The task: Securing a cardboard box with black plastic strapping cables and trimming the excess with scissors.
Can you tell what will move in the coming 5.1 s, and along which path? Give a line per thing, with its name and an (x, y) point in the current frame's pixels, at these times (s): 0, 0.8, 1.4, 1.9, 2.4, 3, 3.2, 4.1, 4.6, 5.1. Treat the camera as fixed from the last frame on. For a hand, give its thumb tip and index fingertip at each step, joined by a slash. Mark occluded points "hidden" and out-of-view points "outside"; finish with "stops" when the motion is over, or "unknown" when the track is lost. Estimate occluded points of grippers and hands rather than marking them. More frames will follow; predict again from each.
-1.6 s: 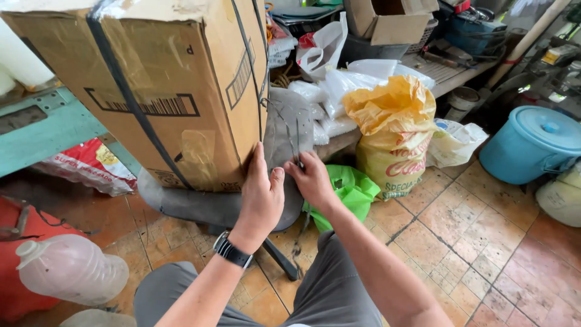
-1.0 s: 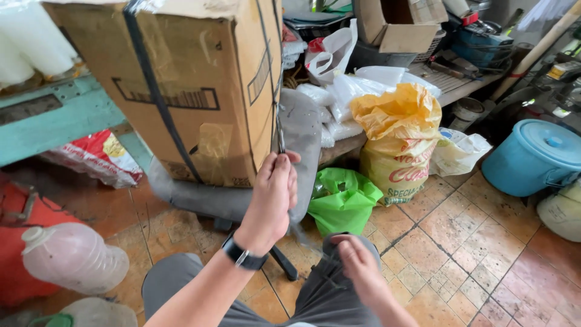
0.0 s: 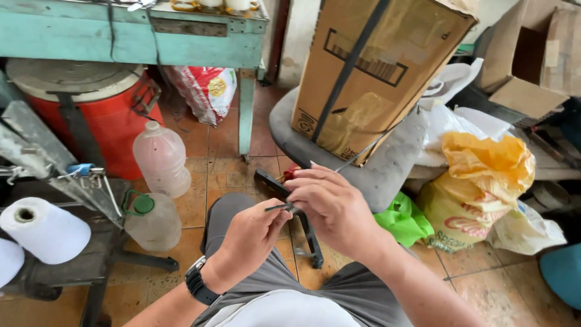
black plastic strapping cord: (289, 207) (274, 170) (279, 175) (282, 171) (278, 175) (278, 176) (281, 177) (362, 170) (398, 164) (397, 158)
left hand: (286, 213)/(283, 218) (274, 177)/(267, 166) (280, 187)/(273, 157) (287, 179)/(285, 162) (269, 180)/(263, 177) (277, 193)/(262, 149) (288, 192)/(288, 155) (300, 191)/(312, 184) (320, 173)/(329, 190) (316, 188)/(311, 186)
right hand: (300, 199)/(294, 199) (287, 173)/(283, 180) (296, 172)/(287, 174) (294, 174)/(286, 174) (292, 175)/(281, 174) (295, 171)/(291, 184) (297, 173)/(293, 187) (305, 182)/(304, 196) (349, 187)/(338, 198) (358, 172)/(358, 176)

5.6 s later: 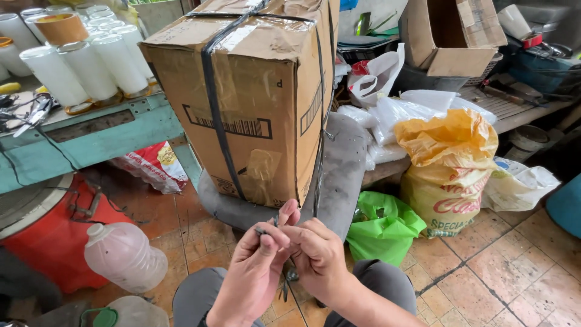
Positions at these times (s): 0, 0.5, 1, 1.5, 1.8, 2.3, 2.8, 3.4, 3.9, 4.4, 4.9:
black plastic strapping cord: (316, 204) (292, 223) (298, 221) (328, 197) (330, 197) (293, 241) (298, 244) (291, 241) (298, 247) (329, 215) (336, 207)
left hand: (270, 237)/(286, 246) (272, 248)/(278, 217) (294, 232)/(294, 221) (298, 240)/(292, 240) (285, 236)/(286, 236) (289, 237)/(295, 235) (286, 242)/(293, 241) (275, 245)/(274, 246) (270, 250)/(269, 255) (302, 272)/(295, 255) (280, 271)/(278, 285)
right hand: (291, 238)/(278, 234) (300, 225)/(297, 232) (306, 221)/(305, 230) (295, 238)/(304, 245) (299, 231)/(304, 237) (299, 246)/(299, 244) (304, 246)/(311, 258) (308, 243)/(307, 245) (311, 249)/(310, 244) (292, 265)/(300, 269) (308, 261)/(308, 275)

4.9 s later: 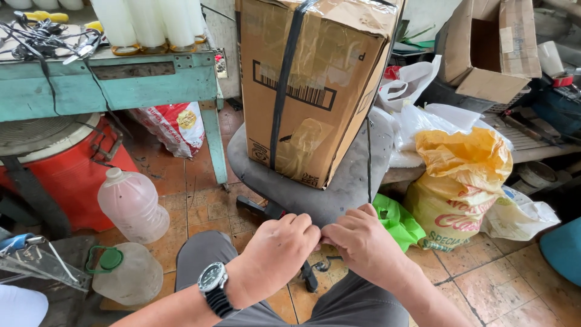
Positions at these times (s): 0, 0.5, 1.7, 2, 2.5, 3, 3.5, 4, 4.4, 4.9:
black plastic strapping cord: (369, 186) (362, 195) (299, 254) (284, 249) (239, 180) (237, 174) (245, 211) (224, 166) (263, 128) (263, 140)
strapped cardboard box: (310, 88) (310, 88) (310, 88) (310, 88) (310, 88) (310, 88) (303, 77) (315, 79) (331, 79) (325, 77)
left hand: (305, 235)/(302, 247) (287, 256)/(276, 266) (275, 291)/(260, 297) (276, 236)/(290, 249) (223, 191)/(233, 208) (211, 187)/(221, 201) (214, 236)/(218, 243) (189, 181)/(195, 180) (232, 129)/(242, 126) (232, 137)/(239, 137)
right hand: (333, 231)/(332, 243) (331, 242)/(330, 248) (290, 290)/(279, 286) (266, 285)/(271, 289) (298, 249)/(296, 247) (285, 35)/outside (307, 34)/outside (331, 41)/(336, 6) (371, 52)/(377, 15) (382, 50)/(378, 24)

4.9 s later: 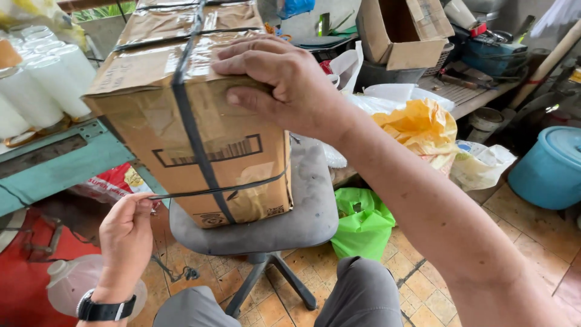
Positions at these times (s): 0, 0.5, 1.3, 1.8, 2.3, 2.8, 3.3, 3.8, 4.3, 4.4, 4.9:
black plastic strapping cord: (186, 193) (187, 211) (307, 204) (325, 188) (333, 170) (305, 148) (293, 173) (282, 194) (254, 229) (264, 200) (209, 221)
strapped cardboard box: (202, 125) (218, 107) (218, 107) (218, 107) (238, 113) (238, 116) (240, 115) (233, 113) (206, 115) stops
left hand: (148, 203)/(156, 199) (130, 239)/(143, 234) (258, 280)/(253, 253) (267, 96)/(243, 42) (279, 104)/(242, 69) (290, 119)/(242, 73) (304, 119)/(256, 70) (293, 122)/(245, 74) (246, 197)/(228, 180) (254, 228)/(248, 220) (191, 231)/(200, 239)
right hand: (230, 92)/(217, 66) (312, 135)/(304, 141) (300, 143)/(303, 143) (302, 121)/(303, 128) (295, 111)/(299, 117) (313, 158)/(304, 156) (299, 193)/(300, 195) (291, 234)/(286, 232) (254, 293)/(250, 289) (237, 303)/(240, 300) (233, 236)/(225, 216)

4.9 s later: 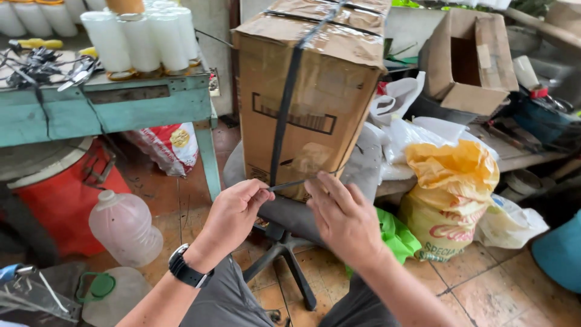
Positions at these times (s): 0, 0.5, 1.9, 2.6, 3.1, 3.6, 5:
black plastic strapping cord: (287, 185) (279, 151) (283, 137) (278, 138) (278, 138) (282, 146) (271, 142)
left hand: (266, 190)/(271, 199) (257, 150)/(255, 145) (279, 146)/(277, 149) (287, 144)/(277, 146) (278, 144)/(274, 144) (294, 155)/(278, 156) (267, 155)/(262, 158)
right hand: (308, 203)/(307, 184) (301, 145)/(303, 150) (290, 127)/(304, 139) (304, 131)/(297, 136) (301, 131)/(296, 135) (296, 133)/(297, 137) (297, 134)/(285, 138)

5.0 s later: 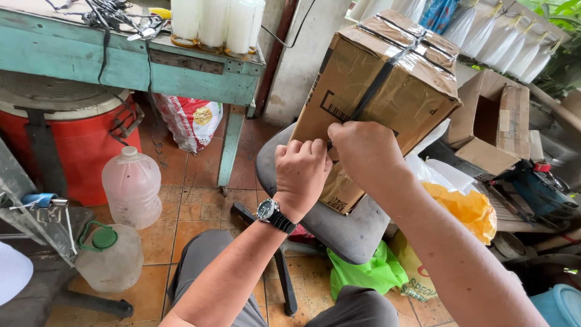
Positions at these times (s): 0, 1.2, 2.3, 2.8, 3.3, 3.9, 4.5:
black plastic strapping cord: (330, 145) (332, 160) (244, 208) (241, 218) (275, 210) (323, 162) (322, 156)
left hand: (321, 156)/(318, 158) (327, 162)/(329, 167) (133, 279)/(152, 260) (22, 301)/(34, 312) (164, 229)/(164, 238) (319, 160)/(319, 165) (303, 161)/(303, 164)
right hand: (356, 145)/(344, 145) (360, 142)/(349, 142) (342, 157)/(331, 149) (322, 190)/(307, 171) (292, 205)/(295, 215) (289, 210)/(287, 212) (408, 160)/(400, 157)

